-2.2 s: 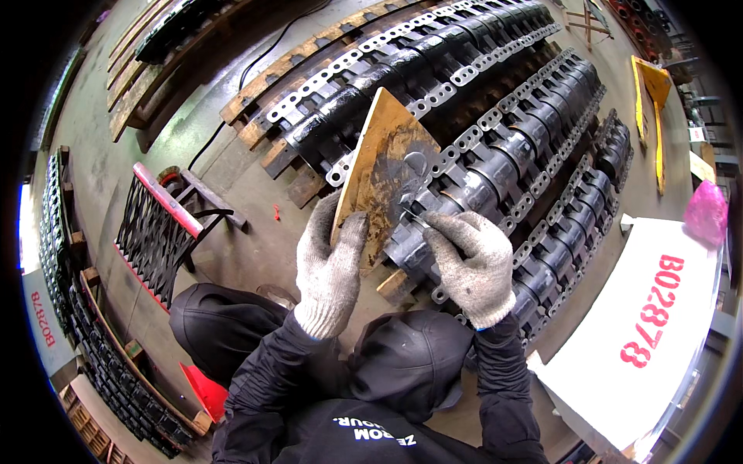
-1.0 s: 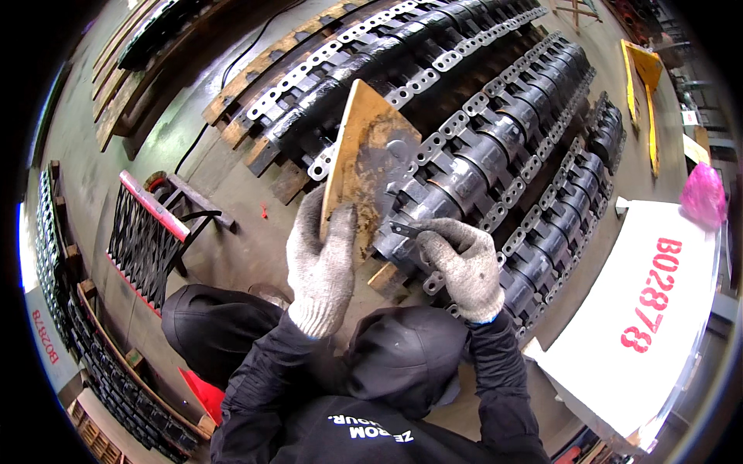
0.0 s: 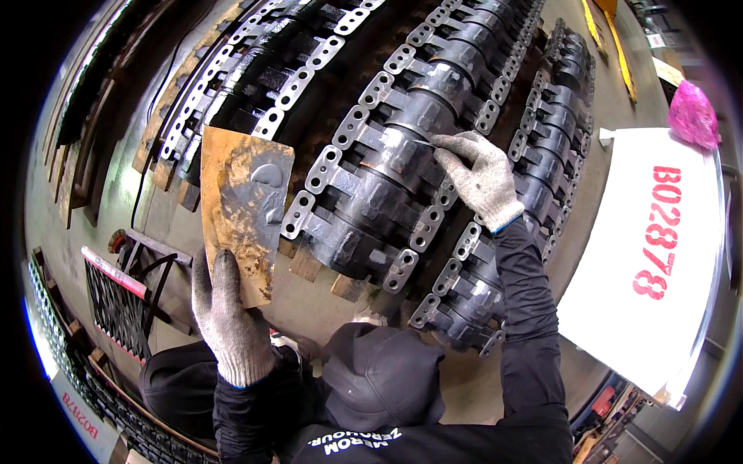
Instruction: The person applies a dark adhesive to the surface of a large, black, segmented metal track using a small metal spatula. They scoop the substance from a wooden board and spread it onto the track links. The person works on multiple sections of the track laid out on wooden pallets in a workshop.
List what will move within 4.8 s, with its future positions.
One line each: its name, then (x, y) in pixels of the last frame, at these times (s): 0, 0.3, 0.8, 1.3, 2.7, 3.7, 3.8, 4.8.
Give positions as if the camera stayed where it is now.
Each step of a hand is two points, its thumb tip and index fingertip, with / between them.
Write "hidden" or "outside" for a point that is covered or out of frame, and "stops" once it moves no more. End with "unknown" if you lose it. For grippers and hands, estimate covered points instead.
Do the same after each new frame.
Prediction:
wooden board with gray adhesive: (244, 209) (248, 209) (250, 208) (255, 208) (256, 211) stops
small metal spatula: (426, 144) (431, 144) (424, 146) (421, 146) (427, 161) (432, 143) stops
left hand: (247, 277)/(221, 239) (235, 276)/(229, 245) (225, 258)/(232, 242) (240, 262)/(230, 240) (237, 273)/(230, 245) (251, 273)/(230, 244) stops
right hand: (441, 156)/(440, 142) (440, 158)/(442, 144) (429, 160)/(431, 146) (425, 162)/(428, 146) (434, 182)/(437, 163) (461, 148)/(445, 136) stops

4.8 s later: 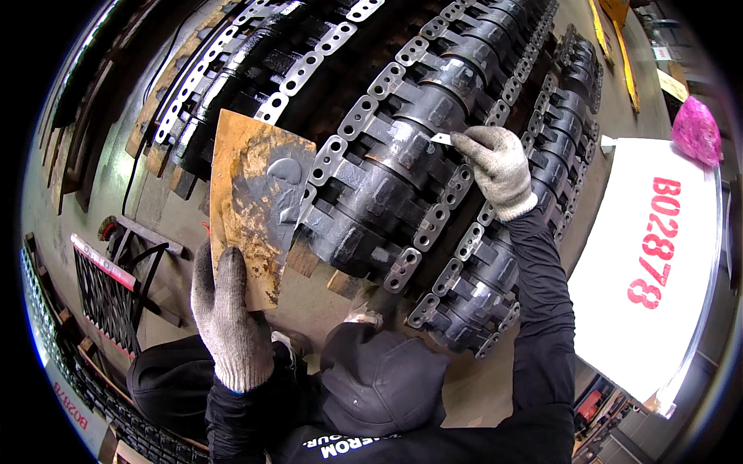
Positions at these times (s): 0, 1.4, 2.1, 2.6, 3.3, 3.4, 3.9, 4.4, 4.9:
small metal spatula: (443, 139) (431, 130) (438, 139) (437, 142) (443, 149) (446, 151) (436, 142) stops
left hand: (243, 271)/(227, 238) (223, 255)/(228, 233) (227, 255)/(226, 235) (254, 277)/(224, 237) unknown

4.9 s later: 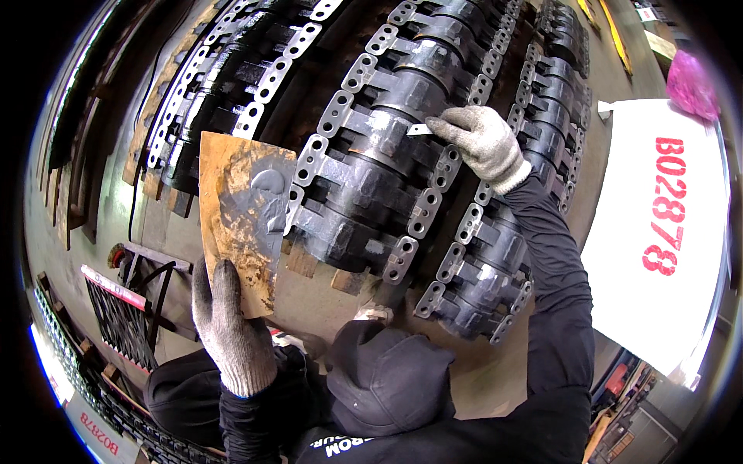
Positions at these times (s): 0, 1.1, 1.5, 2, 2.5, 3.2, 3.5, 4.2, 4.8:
wooden board with gray adhesive: (244, 217) (236, 222) (263, 215) (279, 220) (263, 211) (236, 216) stops
small metal spatula: (419, 130) (429, 139) (332, 215) (320, 241) (308, 255) (408, 112) stops
left hand: (222, 265)/(221, 246) (214, 268)/(222, 246) (228, 252)/(249, 233) (246, 252)/(266, 237) (231, 252)/(252, 230) (207, 261)/(226, 236) (210, 260)/(227, 235) stops
right hand: (453, 137)/(433, 121) (469, 146)/(445, 130) (368, 222)/(338, 215) (359, 252)/(321, 243) (324, 251)/(320, 247) (435, 121)/(420, 106) (438, 123)/(415, 108) stops

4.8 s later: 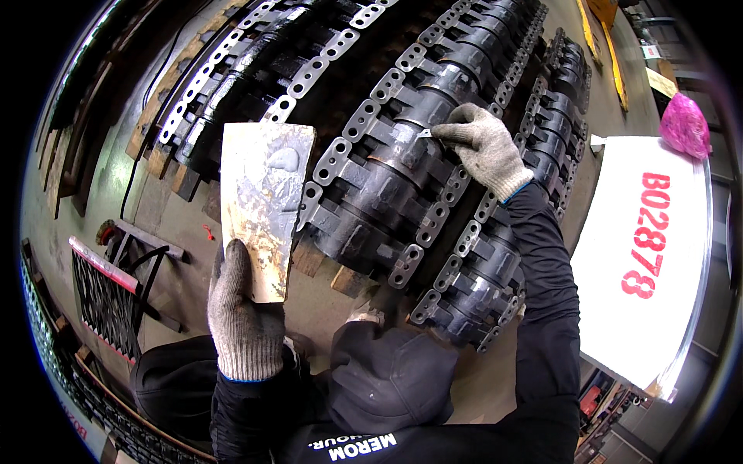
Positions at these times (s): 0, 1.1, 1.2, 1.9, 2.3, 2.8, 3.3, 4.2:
wooden board with gray adhesive: (262, 206) hidden hidden (265, 210) (265, 211) (265, 208) (286, 208) (257, 201)
small metal spatula: (426, 133) (437, 143) (439, 143) (441, 142) (435, 138) (439, 136) (365, 204) (334, 246)
right hand: (457, 144)/(436, 129) (471, 153)/(449, 140) (472, 154)/(449, 140) (455, 147)/(455, 136) (450, 141)/(449, 131) (452, 137)/(449, 128) (394, 218)/(388, 192) (358, 254)/(350, 240)

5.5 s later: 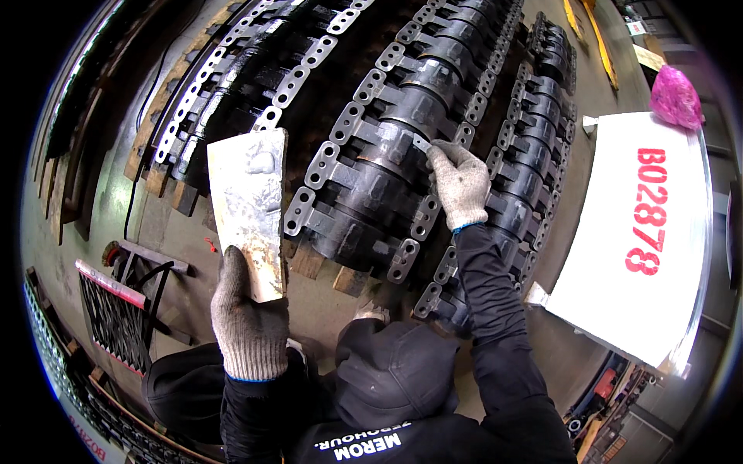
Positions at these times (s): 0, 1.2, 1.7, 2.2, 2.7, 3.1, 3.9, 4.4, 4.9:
small metal spatula: (423, 145) (432, 155) (432, 153) (428, 147) (421, 129) (413, 130) (427, 143) (423, 134) (446, 138)
left hand: (223, 254)/(248, 235) (222, 257)/(248, 236) (222, 257)/(248, 237) (223, 256)/(245, 237) (239, 258)/(251, 237) (224, 254)/(249, 236) (235, 258)/(251, 239) (226, 256)/(250, 239) (221, 256)/(245, 239)
right hand: (432, 151)/(431, 149) (440, 162)/(439, 157) (440, 161)/(439, 156) (437, 156)/(436, 153) (430, 136)/(430, 131) (422, 135)/(423, 131) (437, 151)/(435, 146) (432, 141)/(432, 136) (443, 152)/(450, 134)

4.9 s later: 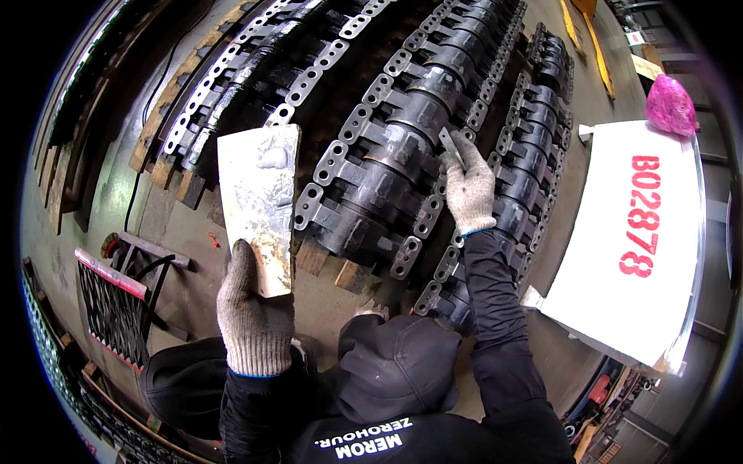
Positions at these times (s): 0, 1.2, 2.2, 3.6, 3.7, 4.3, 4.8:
wooden board with gray adhesive: (259, 206) (263, 205) (228, 204) (233, 222) (245, 229) (387, 424) (450, 459)
small metal spatula: (448, 142) (423, 136) (454, 181) (452, 264) (457, 288) (474, 388) (474, 395)
left hand: (231, 245)/(255, 230) (232, 247)/(255, 229) (205, 254)/(228, 237) (220, 262)/(223, 254) (234, 269)/(236, 256) outside/(367, 444) outside
right hand: (445, 154)/(452, 138) (430, 151)/(429, 141) (467, 192)/(461, 183) (458, 280)/(462, 259) (469, 303)/(472, 285) (477, 395)/(469, 393) (478, 402)/(469, 398)

